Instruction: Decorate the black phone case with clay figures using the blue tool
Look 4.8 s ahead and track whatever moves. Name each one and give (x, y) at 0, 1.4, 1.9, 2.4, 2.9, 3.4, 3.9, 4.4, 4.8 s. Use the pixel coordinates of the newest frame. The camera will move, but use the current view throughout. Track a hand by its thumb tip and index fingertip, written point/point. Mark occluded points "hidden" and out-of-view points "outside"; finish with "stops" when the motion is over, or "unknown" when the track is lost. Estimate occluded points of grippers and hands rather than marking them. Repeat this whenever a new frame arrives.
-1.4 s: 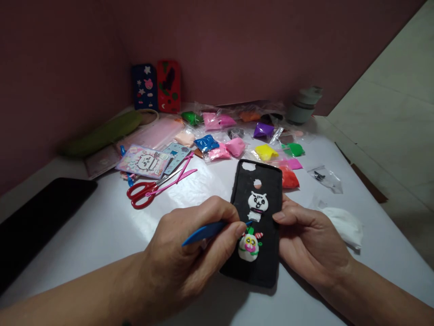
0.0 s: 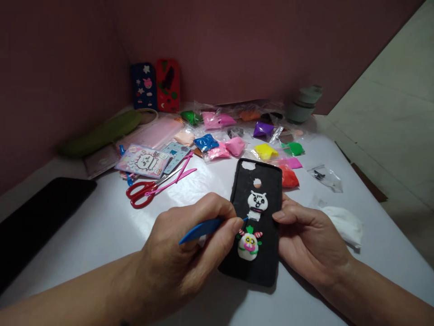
blue sculpting tool: (212, 225) (210, 231) (211, 230) (211, 230) (209, 230) (212, 236) (216, 241) stops
left hand: (234, 224)/(236, 235) (235, 226)/(237, 236) (234, 226)/(234, 239) (236, 226)/(236, 237) (234, 225)/(236, 234) (235, 231)/(238, 243) (240, 237)/(242, 244) (240, 233)/(243, 243) (241, 233)/(245, 243)

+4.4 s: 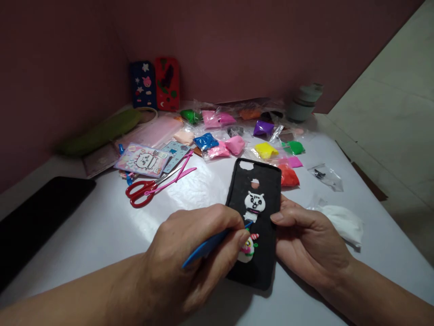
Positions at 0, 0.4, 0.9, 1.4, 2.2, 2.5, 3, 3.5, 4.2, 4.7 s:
blue sculpting tool: (215, 242) (215, 239) (214, 239) (214, 247) (213, 249) (213, 250) (212, 250) (214, 250) (213, 249) (194, 225)
left hand: (239, 233)/(242, 242) (240, 233)/(244, 242) (239, 234)/(241, 242) (241, 235)/(241, 244) (240, 237)/(241, 248) (238, 240)/(240, 250) (238, 240)/(240, 250) (242, 237)/(244, 248) (239, 239)/(241, 249) (221, 219)/(227, 236)
right hand: (272, 218)/(262, 188) (272, 219)/(261, 188) (272, 220)/(263, 190) (271, 220)/(257, 182) (272, 220)/(254, 177) (273, 222)/(256, 181) (273, 222)/(255, 179) (272, 222)/(259, 190) stops

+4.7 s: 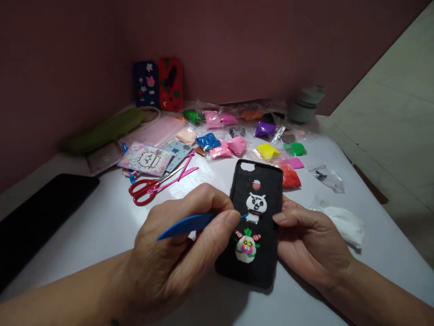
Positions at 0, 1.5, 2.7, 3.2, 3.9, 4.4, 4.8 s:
blue sculpting tool: (200, 222) (212, 231) (213, 231) (209, 233) (210, 232) (188, 200) (189, 181)
left hand: (226, 217)/(231, 233) (236, 225)/(237, 244) (235, 223)/(238, 242) (237, 222)/(239, 242) (237, 223)/(240, 244) (214, 191)/(230, 198) (214, 174)/(219, 179)

